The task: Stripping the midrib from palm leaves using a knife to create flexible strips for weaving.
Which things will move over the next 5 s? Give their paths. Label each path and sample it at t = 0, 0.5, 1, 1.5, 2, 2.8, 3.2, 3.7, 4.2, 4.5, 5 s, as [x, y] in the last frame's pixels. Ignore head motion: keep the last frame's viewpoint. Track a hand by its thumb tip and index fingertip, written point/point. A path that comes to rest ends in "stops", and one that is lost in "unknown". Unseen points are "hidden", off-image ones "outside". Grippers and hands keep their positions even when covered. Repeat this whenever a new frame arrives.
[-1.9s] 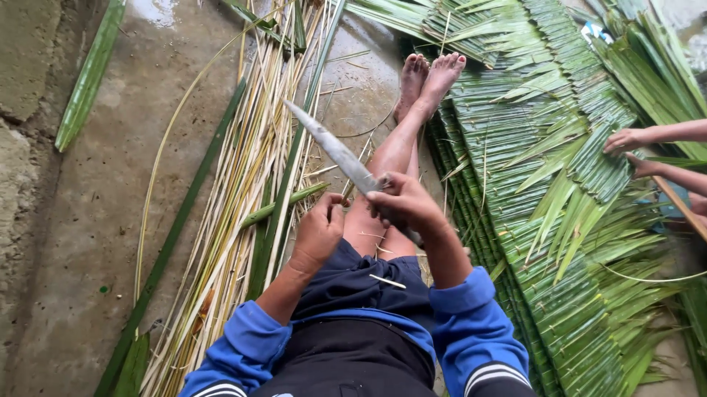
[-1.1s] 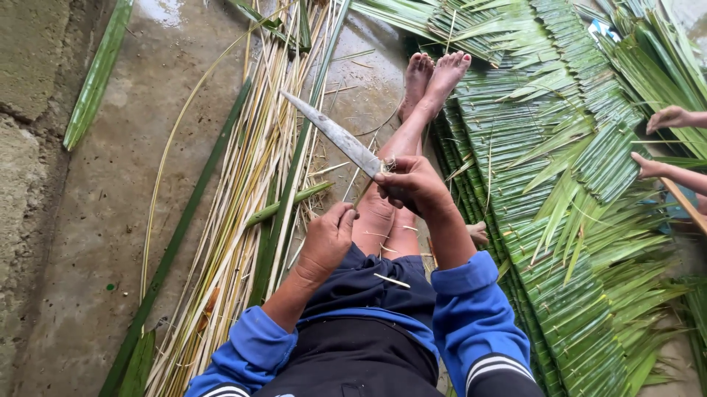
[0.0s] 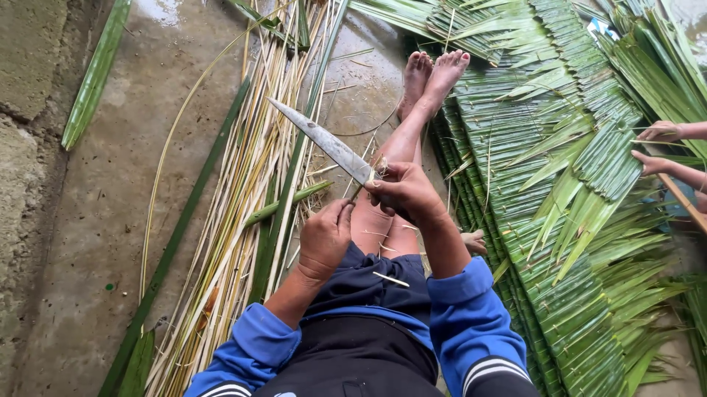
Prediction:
long knife with wooden handle: [365, 173] [386, 160] [355, 180] [344, 195] [366, 172] [390, 160] [383, 157] [372, 164] [373, 166] [364, 158] [355, 158]
thin green palm midrib strip: [351, 201] [344, 200] [349, 207] [344, 214] [353, 209] [351, 183] [356, 166] [356, 179] [357, 189] [351, 189] [345, 189]
left hand: [351, 207]/[353, 204] [342, 206]/[351, 210] [345, 205]/[349, 215] [343, 209]/[332, 219] [348, 210]/[350, 221] [349, 183]/[357, 169] [361, 159]/[363, 153] [376, 166]/[377, 172] [380, 175]/[375, 181] [369, 177]/[364, 181] [369, 191]/[365, 195]
right hand: [373, 187]/[377, 180] [393, 177]/[399, 167] [370, 201]/[371, 190] [360, 214]/[357, 202] [379, 191]/[371, 174] [397, 166]/[399, 178] [388, 171]/[387, 158] [379, 187]/[382, 158] [383, 191]/[383, 168] [376, 186]/[376, 167] [379, 167]/[377, 157]

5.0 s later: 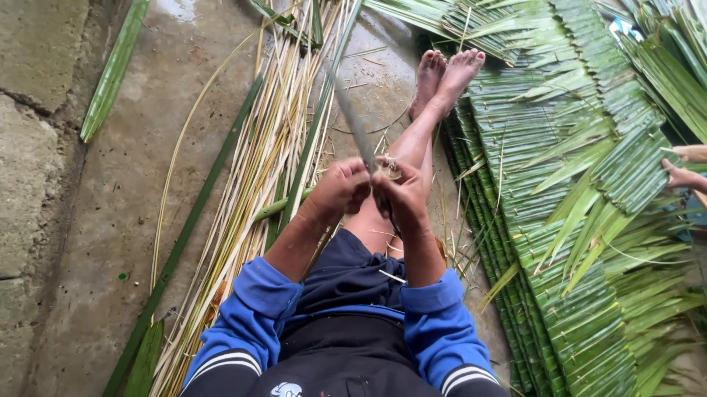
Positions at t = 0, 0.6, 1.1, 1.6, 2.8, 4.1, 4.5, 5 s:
long knife with wooden handle: [367, 154] [384, 154] [378, 166] [382, 165] [364, 159] [368, 178] [366, 178] [358, 168]
thin green palm midrib strip: [356, 185] [371, 179] [369, 193] [374, 192] [358, 179] [359, 200] [357, 199] [348, 186]
left hand: [380, 188]/[376, 191] [371, 174]/[372, 173] [378, 179]/[378, 178] [383, 179]/[382, 179] [371, 177]/[370, 174] [370, 189]/[374, 197] [365, 194]/[371, 195] [356, 185]/[360, 183]
right hand: [391, 164]/[389, 154] [389, 179]/[394, 155] [382, 197]/[387, 168] [392, 195]/[393, 173] [376, 177]/[372, 181] [373, 205]/[379, 179] [372, 198]/[375, 183] [362, 188]/[369, 166]

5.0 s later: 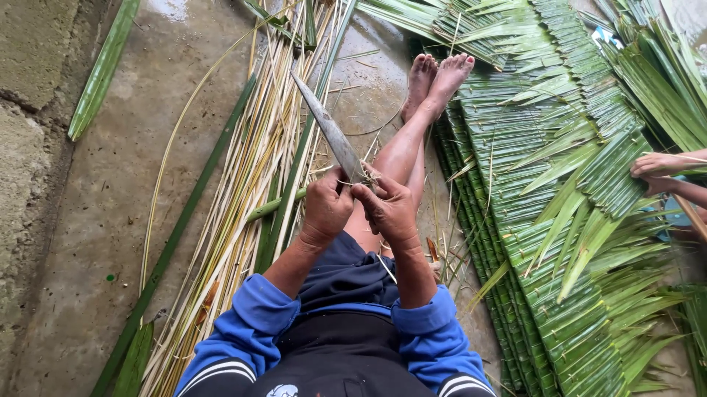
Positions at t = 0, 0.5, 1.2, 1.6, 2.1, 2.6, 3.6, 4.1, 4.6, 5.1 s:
long knife with wooden handle: [352, 168] [437, 122] [388, 202] [380, 200] [399, 189] [381, 178] [367, 193] [355, 200] [422, 153] [354, 199]
thin green palm midrib strip: [344, 185] [359, 216] [321, 229] [332, 199] [340, 208] [353, 205] [349, 204] [344, 212] [347, 221] [343, 212]
left hand: [351, 184]/[355, 183] [369, 208]/[373, 206] [323, 214]/[335, 214] [338, 200]/[336, 192] [345, 198]/[347, 189] [360, 209]/[359, 194] [350, 198]/[352, 197] [354, 212]/[359, 209] [347, 224]/[349, 221] [354, 209]/[357, 214]
right hand: [357, 187]/[364, 166] [426, 132]/[420, 137] [385, 184]/[376, 184] [376, 201]/[373, 199] [394, 184]/[395, 191] [370, 192]/[378, 189] [369, 209]/[371, 186] [364, 218]/[368, 212] [415, 170]/[418, 166] [361, 213]/[361, 204]

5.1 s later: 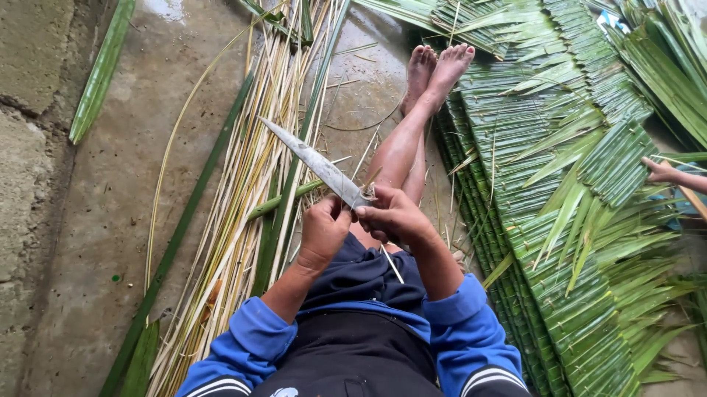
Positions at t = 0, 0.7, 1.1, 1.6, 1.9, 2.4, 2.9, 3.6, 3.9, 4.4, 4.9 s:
long knife with wooden handle: [353, 196] [355, 204] [362, 194] [372, 193] [353, 196] [388, 167] [352, 201] [407, 160] [393, 202] [385, 190] [367, 171]
thin green palm midrib strip: [342, 210] [340, 212] [348, 210] [344, 207] [342, 210] [345, 216] [334, 209] [337, 216] [327, 214] [334, 203] [337, 213]
left hand: [354, 207]/[357, 211] [347, 210]/[352, 214] [349, 209]/[352, 209] [348, 208]/[349, 207] [349, 209]/[353, 212] [349, 216]/[350, 216] [341, 206]/[342, 211] [340, 211]/[341, 209] [337, 203]/[339, 199] [345, 196]/[342, 187] [346, 199]/[348, 185]
right hand: [361, 211]/[361, 201] [367, 218]/[361, 203] [373, 206]/[366, 189] [373, 205]/[370, 176] [361, 211]/[363, 204] [394, 179]/[395, 175] [356, 212]/[355, 190] [400, 167]/[404, 163] [384, 191]/[373, 191] [386, 183]/[384, 201] [352, 191]/[368, 189]

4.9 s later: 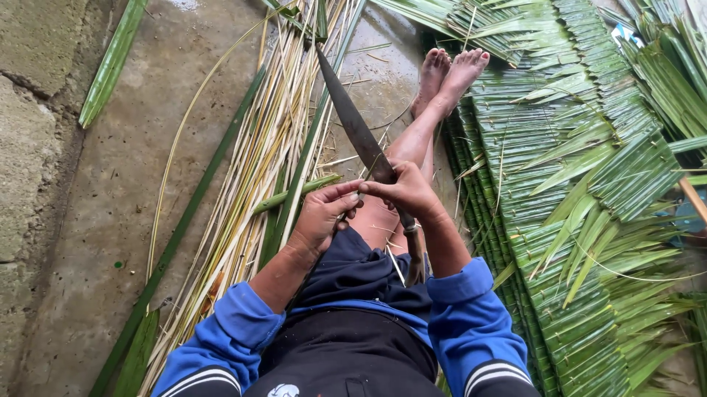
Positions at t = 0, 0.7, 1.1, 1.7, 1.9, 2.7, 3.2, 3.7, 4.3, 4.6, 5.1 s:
long knife with wooden handle: [379, 169] [371, 171] [369, 175] [367, 187] [367, 188] [369, 187] [369, 195] [372, 190] [367, 195] [369, 195] [400, 201]
thin green palm midrib strip: [346, 210] [345, 212] [348, 213] [349, 215] [350, 216] [345, 214] [348, 220] [348, 218] [348, 222] [348, 222] [310, 204]
left hand: [356, 196]/[358, 182] [358, 204]/[363, 189] [358, 210]/[364, 193] [357, 215]/[363, 200] [356, 215]/[364, 201] [354, 210]/[361, 198] [355, 217]/[364, 204] [354, 215]/[364, 201] [355, 216]/[363, 206] [355, 217]/[366, 204] [321, 193]/[325, 171]
right hand: [362, 188]/[378, 187] [360, 199]/[370, 187] [361, 205]/[364, 184] [360, 209]/[373, 195] [360, 210]/[375, 194] [358, 209]/[382, 195] [363, 215]/[382, 192] [361, 213]/[384, 196] [362, 215]/[388, 190] [362, 217]/[387, 190] [395, 179]/[393, 202]

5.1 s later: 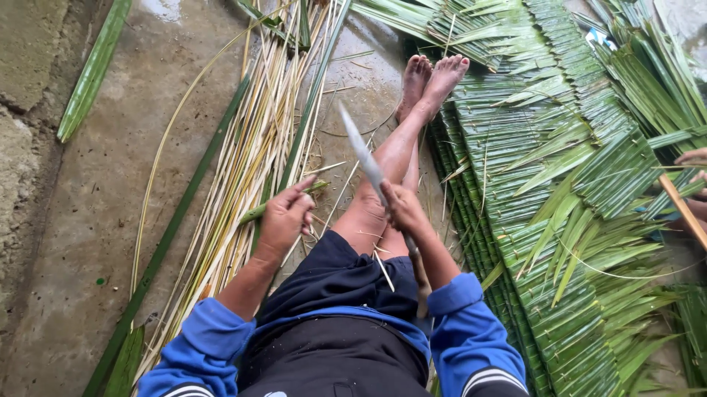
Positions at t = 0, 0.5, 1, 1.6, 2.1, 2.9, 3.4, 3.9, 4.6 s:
long knife with wooden handle: [388, 202] [362, 230] [372, 240] [372, 240] [372, 240] [372, 240] [378, 231] [386, 169] [377, 186]
thin green palm midrib strip: [298, 208] [311, 210] [316, 207] [335, 197] [336, 196] [334, 201] [336, 193] [342, 202] [346, 202]
left hand: [309, 197]/[312, 175] [318, 189]/[325, 170] [322, 183]/[329, 167] [336, 186]/[342, 169] [337, 184]/[345, 170] [343, 186]/[348, 175] [342, 188]/[344, 179] [356, 196]/[361, 187] [357, 201]/[362, 196]
right hand: [383, 181]/[382, 204] [364, 223]/[364, 226] [377, 184]/[377, 161] [356, 170]/[358, 159] [357, 169]/[365, 164] [372, 203]/[377, 196] [379, 237]/[380, 233] [384, 193]/[382, 183] [358, 196]/[383, 195]

